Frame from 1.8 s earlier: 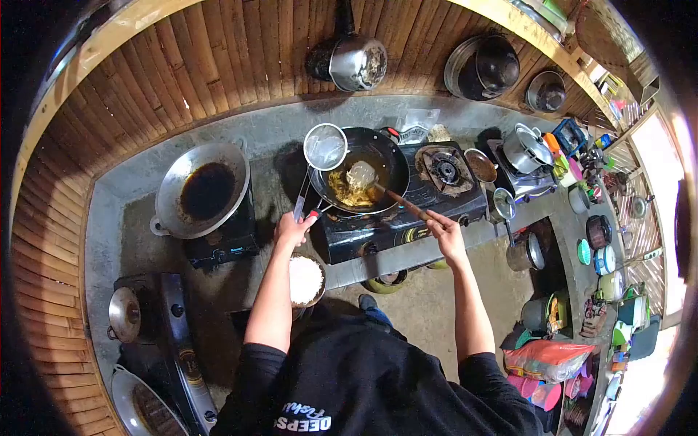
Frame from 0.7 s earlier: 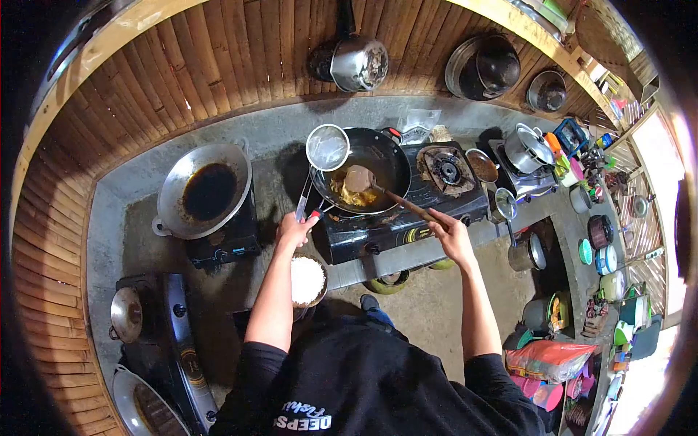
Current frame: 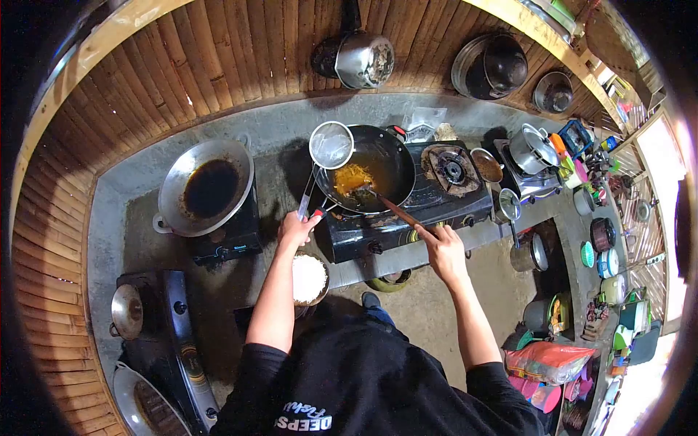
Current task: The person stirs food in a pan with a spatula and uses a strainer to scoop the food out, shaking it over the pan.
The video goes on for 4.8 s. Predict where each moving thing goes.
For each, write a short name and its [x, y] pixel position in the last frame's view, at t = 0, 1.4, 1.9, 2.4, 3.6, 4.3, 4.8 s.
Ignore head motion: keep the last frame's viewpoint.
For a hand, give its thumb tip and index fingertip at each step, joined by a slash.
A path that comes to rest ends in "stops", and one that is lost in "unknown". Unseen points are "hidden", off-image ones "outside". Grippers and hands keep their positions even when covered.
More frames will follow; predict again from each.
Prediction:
wooden-handled spatula: [398, 210] [400, 194] [401, 188] [389, 201] [408, 184] [387, 196] [416, 177]
right hand: [431, 242]/[419, 225] [435, 222]/[435, 212] [418, 206]/[421, 201] [427, 221]/[426, 212] [435, 210]/[437, 200] [413, 210]/[409, 206] [440, 205]/[442, 195]

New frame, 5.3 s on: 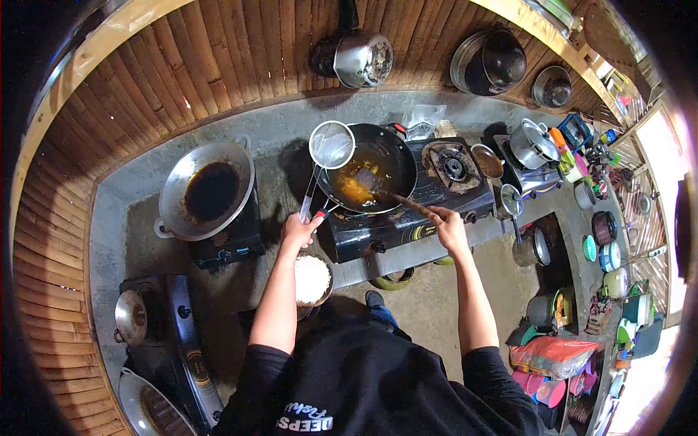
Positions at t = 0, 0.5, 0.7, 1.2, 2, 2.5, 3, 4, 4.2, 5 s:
wooden-handled spatula: [399, 198] [413, 177] [416, 175] [388, 202] [410, 193] [397, 192] [397, 182] [417, 190] [400, 199] [409, 178]
right hand: [432, 214]/[432, 209] [440, 206]/[442, 197] [439, 204]/[442, 195] [422, 221]/[419, 216] [439, 215]/[440, 208] [434, 215]/[433, 208] [418, 202]/[420, 196] [439, 213]/[441, 205] [433, 214]/[433, 208] [430, 202]/[434, 194]

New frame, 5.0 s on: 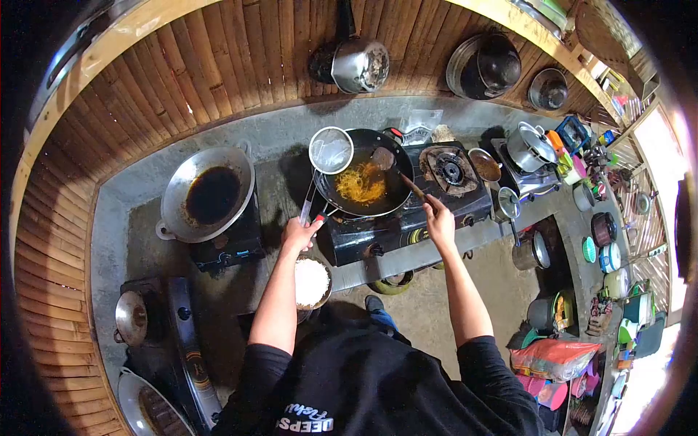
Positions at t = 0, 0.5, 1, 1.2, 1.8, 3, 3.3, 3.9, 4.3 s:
wooden-handled spatula: [406, 181] [379, 200] [419, 185] [415, 193] [395, 204] [409, 188] [393, 188] [404, 198] [408, 193]
right hand: [426, 205]/[430, 197] [412, 220]/[412, 213] [440, 214]/[443, 203] [435, 219]/[438, 211] [428, 233]/[429, 219] [429, 216]/[434, 208] [414, 213]/[417, 208] [437, 224]/[438, 214] [431, 220]/[434, 214]

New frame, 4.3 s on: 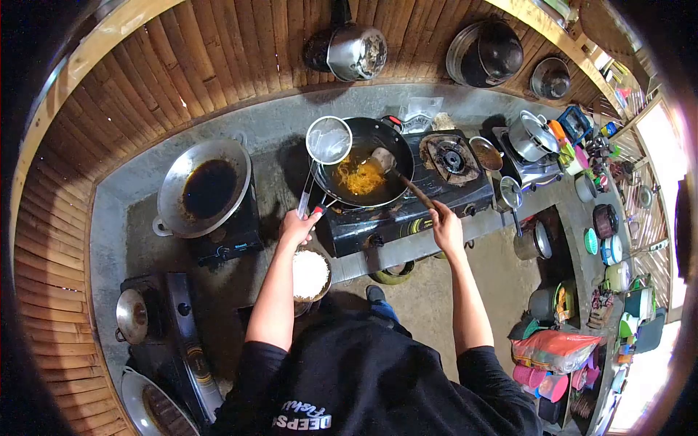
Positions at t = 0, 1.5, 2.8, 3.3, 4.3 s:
wooden-handled spatula: [408, 183] [389, 189] [414, 182] [399, 184] [393, 189]
right hand: [431, 210]/[435, 204] [427, 207]/[427, 199] [442, 210]/[444, 200] [425, 229]/[418, 209] [378, 248]/[385, 240]

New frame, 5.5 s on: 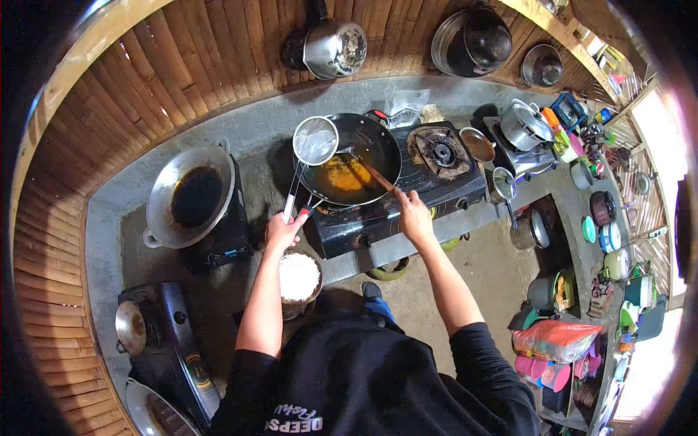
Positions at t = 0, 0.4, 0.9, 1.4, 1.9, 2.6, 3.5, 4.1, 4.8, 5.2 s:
wooden-handled spatula: [374, 173] [397, 156] [400, 154] [385, 183] [375, 186] [373, 153] [391, 144] [396, 189] [369, 184] [380, 158]
left hand: [307, 217]/[292, 224] [307, 217]/[291, 224] [301, 219]/[285, 225] [297, 215]/[286, 227] [280, 203]/[280, 218] [296, 192]/[306, 198] [296, 199]/[304, 204] [297, 212]/[295, 209] [291, 212]/[289, 215] [293, 203]/[290, 213]
right hand: [407, 210]/[398, 190] [427, 176]/[423, 167] [429, 144]/[427, 142] [417, 178]/[414, 176] [415, 187]/[413, 186] [406, 183]/[403, 167] [426, 177]/[426, 163] [425, 178]/[426, 175] [390, 182]/[393, 181] [405, 170]/[406, 166]

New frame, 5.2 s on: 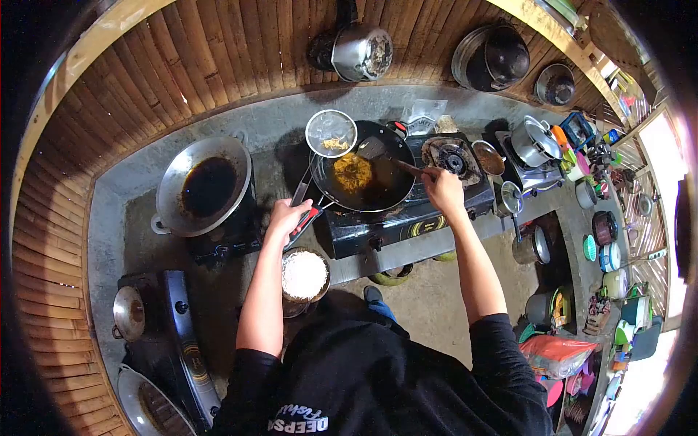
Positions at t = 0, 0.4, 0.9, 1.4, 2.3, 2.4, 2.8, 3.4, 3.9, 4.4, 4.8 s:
metal mesh strainer: [329, 136] [329, 137] [326, 133] [323, 141] [343, 147] [341, 149] [337, 149] [331, 146] [327, 144] stops
wooden-handled spatula: [399, 163] [391, 169] [389, 200] [408, 178] [395, 152] [400, 154] [419, 154] [420, 190] [404, 181] [386, 176] [406, 160]
left hand: [312, 201]/[307, 210] [312, 201]/[307, 209] [310, 195]/[306, 206] [298, 195]/[304, 200] [310, 202]/[315, 207] [309, 203]/[314, 207] [305, 205]/[311, 208] [299, 203]/[306, 205] [295, 201]/[303, 204] stops
right hand: [423, 176]/[424, 173] [411, 181]/[411, 176] [423, 205]/[422, 204] [445, 189]/[446, 185] [427, 188]/[423, 173] [429, 187]/[429, 171] [448, 178]/[451, 171] [447, 181]/[450, 179] [429, 182]/[430, 180] [413, 181]/[414, 179] [440, 169]/[441, 167]

